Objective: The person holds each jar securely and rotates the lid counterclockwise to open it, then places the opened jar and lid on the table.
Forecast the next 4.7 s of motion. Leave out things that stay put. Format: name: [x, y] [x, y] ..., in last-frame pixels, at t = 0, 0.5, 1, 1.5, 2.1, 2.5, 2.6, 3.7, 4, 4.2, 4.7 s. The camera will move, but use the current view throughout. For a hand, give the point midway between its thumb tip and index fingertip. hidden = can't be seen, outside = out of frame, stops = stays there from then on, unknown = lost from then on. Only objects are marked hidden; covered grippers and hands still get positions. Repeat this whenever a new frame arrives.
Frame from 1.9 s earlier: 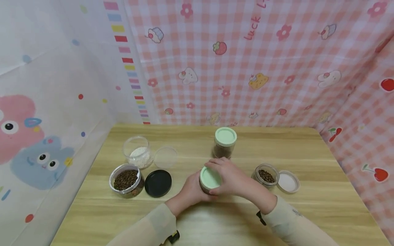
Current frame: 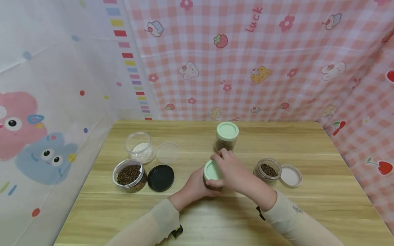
clear jar of coffee beans: [212, 185] [211, 183] [212, 184] [211, 184] [210, 184] [210, 183] [211, 184] [213, 179] [216, 178] stops
mint green lid: [214, 171] [214, 171] [214, 173] [214, 173] [214, 172] [214, 171] [214, 172] [221, 167] [237, 165] [240, 175] [236, 185]
right hand: [207, 168] [208, 170] [207, 172] [205, 172] [207, 171] [207, 170] [207, 171] [217, 165] [233, 164] [236, 172] [234, 180]

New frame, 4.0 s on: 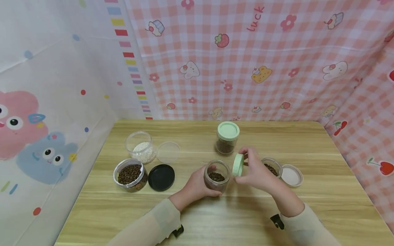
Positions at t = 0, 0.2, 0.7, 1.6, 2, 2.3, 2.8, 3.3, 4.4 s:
clear jar of coffee beans: [217, 178] [217, 177] [217, 177] [216, 177] [205, 169] [194, 159] [188, 151] stops
mint green lid: [238, 165] [241, 174] [236, 185] [235, 184] [225, 177] [213, 169] [207, 161] stops
left hand: [217, 177] [217, 177] [217, 178] [214, 176] [205, 168] [194, 160] [189, 155] [189, 154] [202, 140]
right hand: [234, 164] [237, 172] [235, 180] [232, 182] [222, 176] [212, 168] [206, 160] [205, 159] [233, 152]

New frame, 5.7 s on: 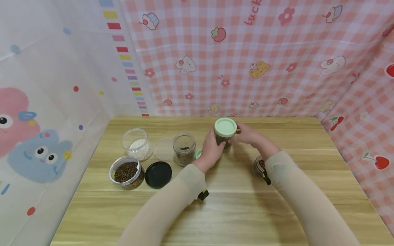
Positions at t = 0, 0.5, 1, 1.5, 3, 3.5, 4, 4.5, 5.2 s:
clear jar of coffee beans: [224, 140] [225, 141] [229, 148] [232, 159] [211, 184] [210, 183] [209, 183] [206, 182] [205, 181]
mint green lid: [225, 126] [227, 128] [232, 135] [235, 145] [212, 169] stops
left hand: [217, 132] [221, 134] [225, 141] [227, 151] [204, 174] [207, 173] [211, 173] [211, 171] [211, 169]
right hand: [226, 131] [227, 133] [231, 141] [233, 151] [215, 175] [214, 172] [214, 171] [202, 165] [201, 166]

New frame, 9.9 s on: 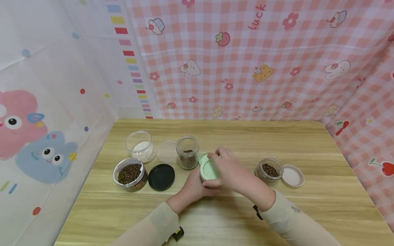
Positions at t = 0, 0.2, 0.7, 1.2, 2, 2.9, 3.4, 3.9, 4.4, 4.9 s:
clear jar of coffee beans: [209, 185] [207, 184] [207, 184] [206, 183] [211, 176] [213, 175] [213, 175] [213, 175] [216, 174] [220, 171]
mint green lid: [211, 170] [211, 172] [211, 172] [211, 170] [220, 161] [234, 181] [236, 185] [234, 184] [236, 183] [238, 180]
right hand: [204, 168] [204, 171] [203, 170] [204, 168] [214, 159] [231, 175] [235, 182] [230, 181] [232, 181] [235, 178]

